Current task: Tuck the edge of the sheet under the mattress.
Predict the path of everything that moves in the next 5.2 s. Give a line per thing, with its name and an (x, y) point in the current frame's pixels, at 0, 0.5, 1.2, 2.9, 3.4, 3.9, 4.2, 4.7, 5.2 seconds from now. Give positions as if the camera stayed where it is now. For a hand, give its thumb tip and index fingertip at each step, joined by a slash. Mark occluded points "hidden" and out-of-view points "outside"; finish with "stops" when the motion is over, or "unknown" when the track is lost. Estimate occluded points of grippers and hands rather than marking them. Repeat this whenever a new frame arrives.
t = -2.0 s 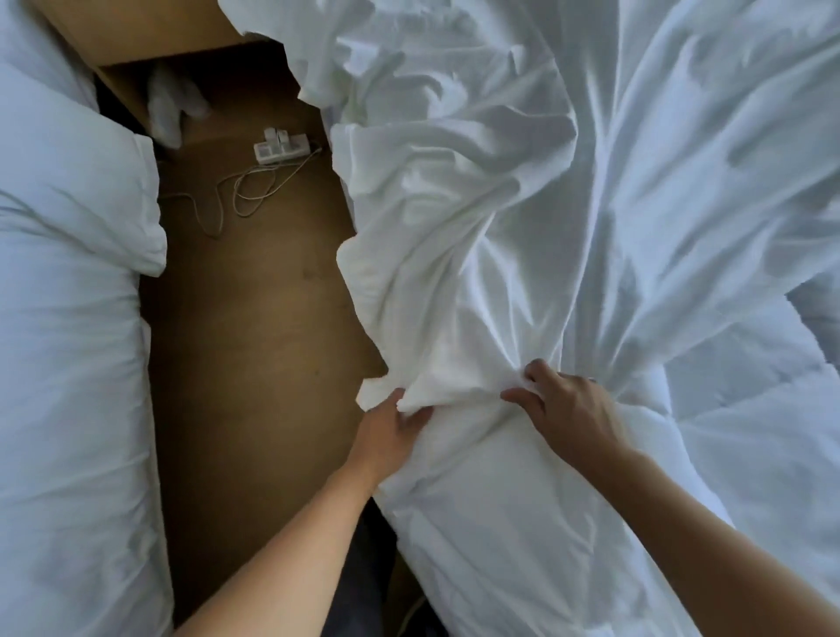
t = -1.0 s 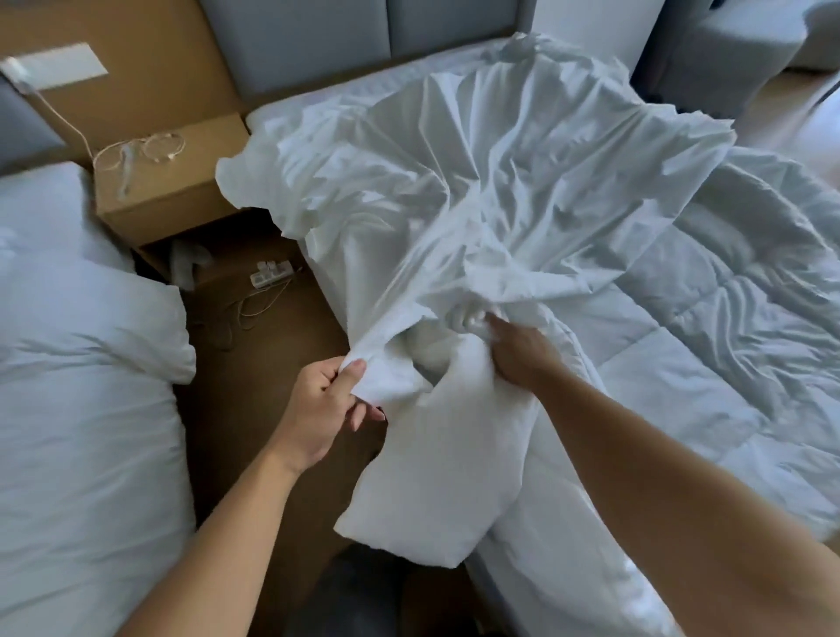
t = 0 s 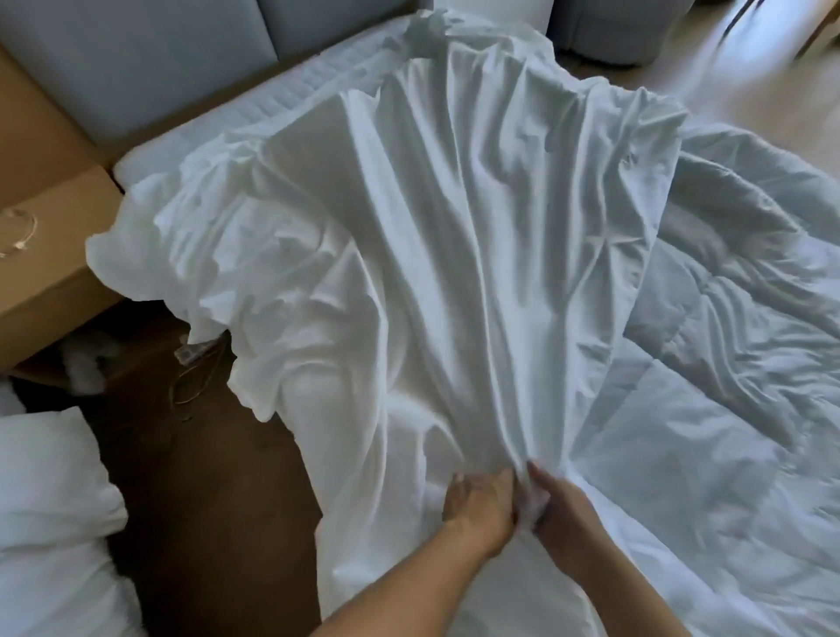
white sheet (duvet cover): (420, 243) (468, 252) (486, 253) (499, 274) (393, 248) (365, 200) (334, 202) (297, 199) (305, 212)
left hand: (505, 509)/(500, 484) (514, 456)/(509, 447) (545, 407)/(526, 358) (433, 351)/(433, 354) (314, 337)/(316, 311) (269, 305)/(274, 300) (219, 245)/(223, 243) (252, 264)/(247, 268) (226, 277)/(197, 274)
right hand: (525, 471)/(513, 478) (541, 364)/(528, 364) (606, 403)/(589, 414) unknown

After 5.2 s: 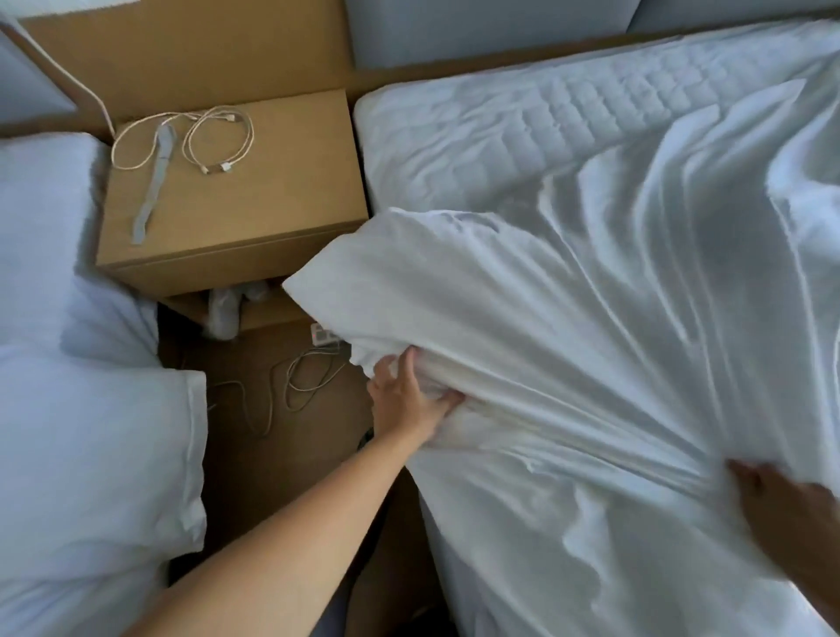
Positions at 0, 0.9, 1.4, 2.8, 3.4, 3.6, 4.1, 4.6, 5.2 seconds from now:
white sheet (duvet cover): (643, 368) (514, 313) (506, 294) (550, 269) (636, 282) (674, 299) (752, 260) (760, 264) (808, 239)
left hand: (463, 393)/(419, 351) (385, 263)/(372, 263) (346, 241)/(350, 240) (379, 210)/(393, 233) (489, 216)/(483, 215) (500, 245)/(487, 236) (536, 180)/(554, 170) (690, 192)/(655, 191) (751, 170)/(736, 159)
right hand: (737, 471)/(754, 497) (442, 220)/(456, 226) (542, 219)/(585, 236) (415, 236)/(443, 236) (576, 260)/(593, 286) (670, 244)/(707, 254) (687, 225)/(671, 263) (691, 235)/(695, 240) (660, 183)/(653, 179)

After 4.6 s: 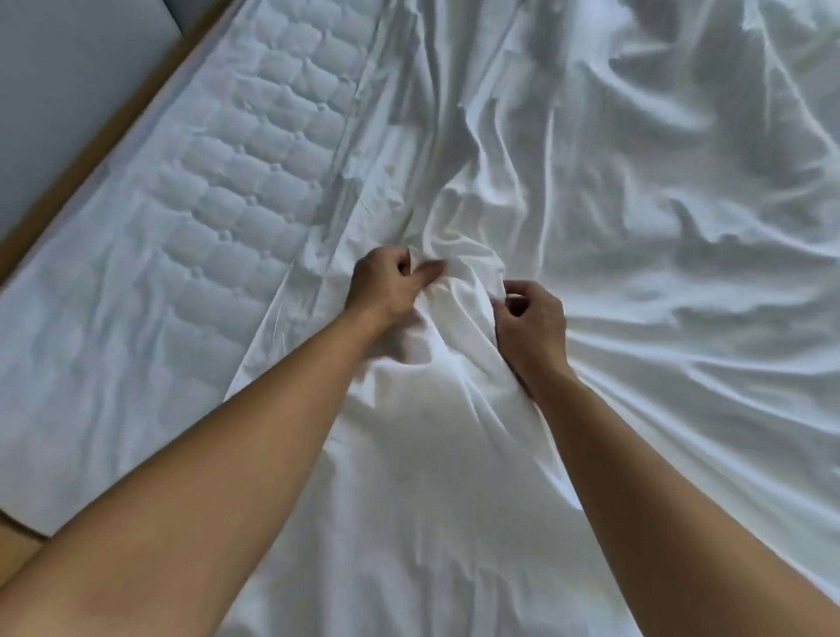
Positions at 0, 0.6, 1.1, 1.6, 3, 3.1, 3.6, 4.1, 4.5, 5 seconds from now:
white sheet (duvet cover): (577, 302) (617, 288) (621, 279) (635, 274) (530, 274) (535, 279) (522, 309) (501, 335) (479, 356) (527, 413)
left hand: (449, 260)/(413, 284) (502, 241)/(482, 261) (488, 224)/(442, 221) (496, 227)/(461, 225) (290, 316)/(254, 292) (324, 309)/(267, 287) (325, 369)/(296, 338) (232, 319)/(266, 322) (251, 484)/(266, 429) (279, 561)/(263, 449)
right hand: (487, 296)/(493, 292) (416, 294)/(402, 284) (588, 303)/(604, 329) (517, 264)/(536, 279) (458, 284)/(473, 286) (520, 263)/(542, 273) (392, 337)/(426, 334) (368, 335)/(406, 323) (346, 408)/(381, 388) (439, 480)/(467, 474)

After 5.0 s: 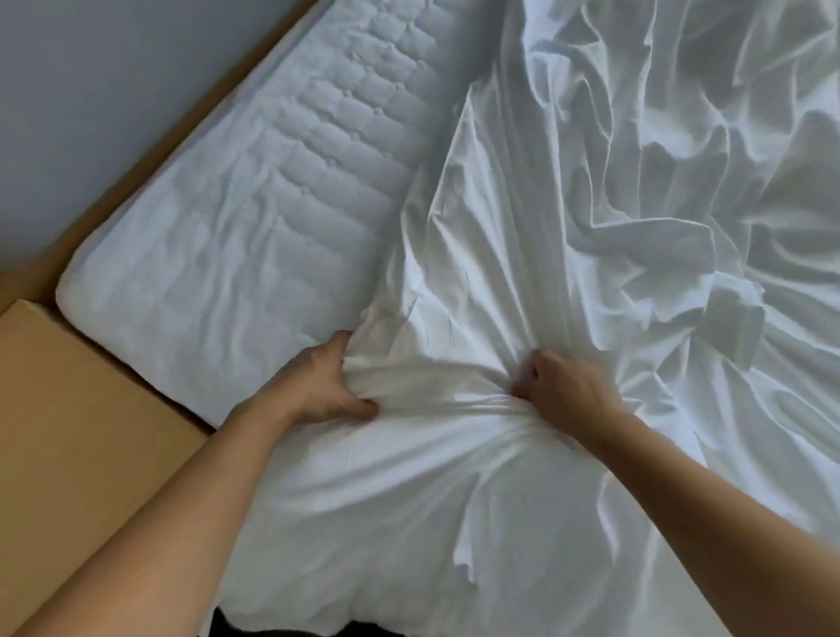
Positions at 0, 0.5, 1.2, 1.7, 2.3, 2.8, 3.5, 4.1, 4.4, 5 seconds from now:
white sheet (duvet cover): (604, 315) (546, 331) (518, 334) (558, 339) (553, 236) (594, 144) (631, 102) (651, 158) (652, 248) outside
left hand: (382, 412)/(363, 334) (317, 398)/(295, 400) (290, 439)/(298, 419) (382, 502)/(385, 490) (286, 350)/(288, 345) (461, 140)/(442, 145) (468, 74)/(454, 71) (468, 98)/(440, 63) (576, 322)/(583, 259) outside
right hand: (509, 383)/(535, 378) (364, 357)/(381, 302) (382, 360)/(375, 331) (441, 406)/(420, 390) (395, 270)/(401, 231) (544, 158)/(568, 164) (523, 100)/(531, 68) (602, 224)/(655, 225) (694, 281)/(731, 286) outside

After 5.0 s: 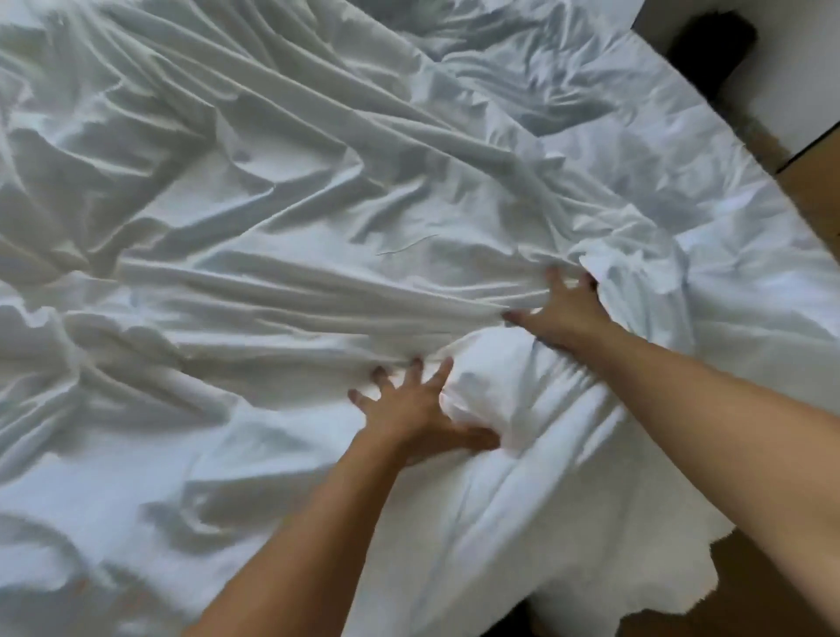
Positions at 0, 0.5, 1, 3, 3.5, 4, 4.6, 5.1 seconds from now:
white sheet (duvet cover): (302, 289) (425, 282) (436, 328) outside (708, 444) (597, 395) (497, 265) (411, 200)
white quilted duvet: (682, 171) (682, 171) (682, 171) (746, 353) (695, 315) (650, 282) (603, 239) (438, 22)
left hand: (497, 447)/(450, 353) (619, 356)/(538, 305) (619, 324)/(559, 291) (687, 591)/(697, 591) unknown
right hand: (506, 310)/(557, 262) (609, 247)/(605, 263) (589, 244)/(588, 267) outside/(837, 490) (832, 551)/(811, 508) (690, 413)/(670, 422) (583, 152)/(548, 188) (429, 117)/(422, 125)

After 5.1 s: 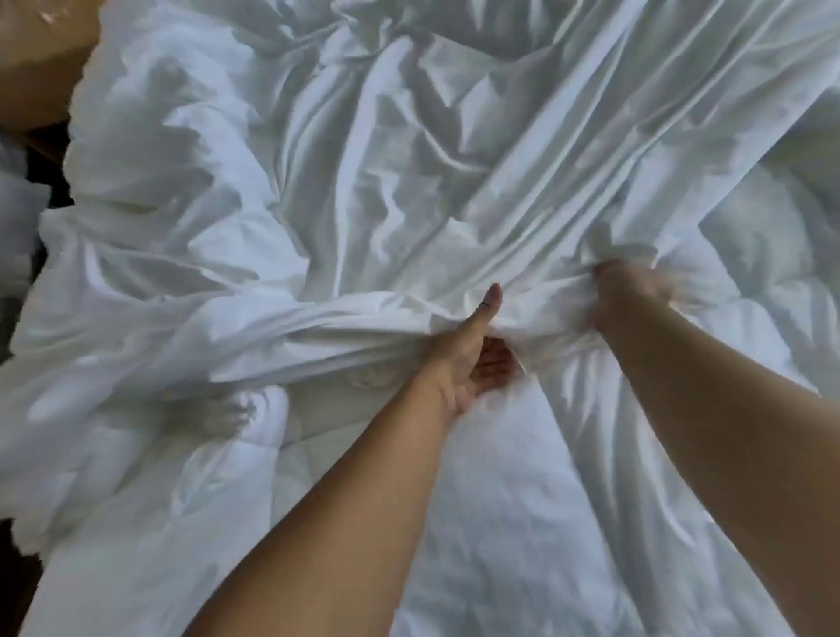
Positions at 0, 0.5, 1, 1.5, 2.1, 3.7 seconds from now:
white sheet (duvet cover): (381, 184) (577, 113) (629, 94) (718, 59) outside (791, 14)
white quilted duvet: (512, 499) (512, 499) (512, 499) (512, 499) (512, 499) outside
left hand: (509, 283)/(517, 336) (603, 317)/(603, 306) outside/(826, 255) (734, 256)/(730, 282) outside outside
right hand: (593, 260)/(607, 270) outside (838, 241)/(802, 277) outside outside unknown

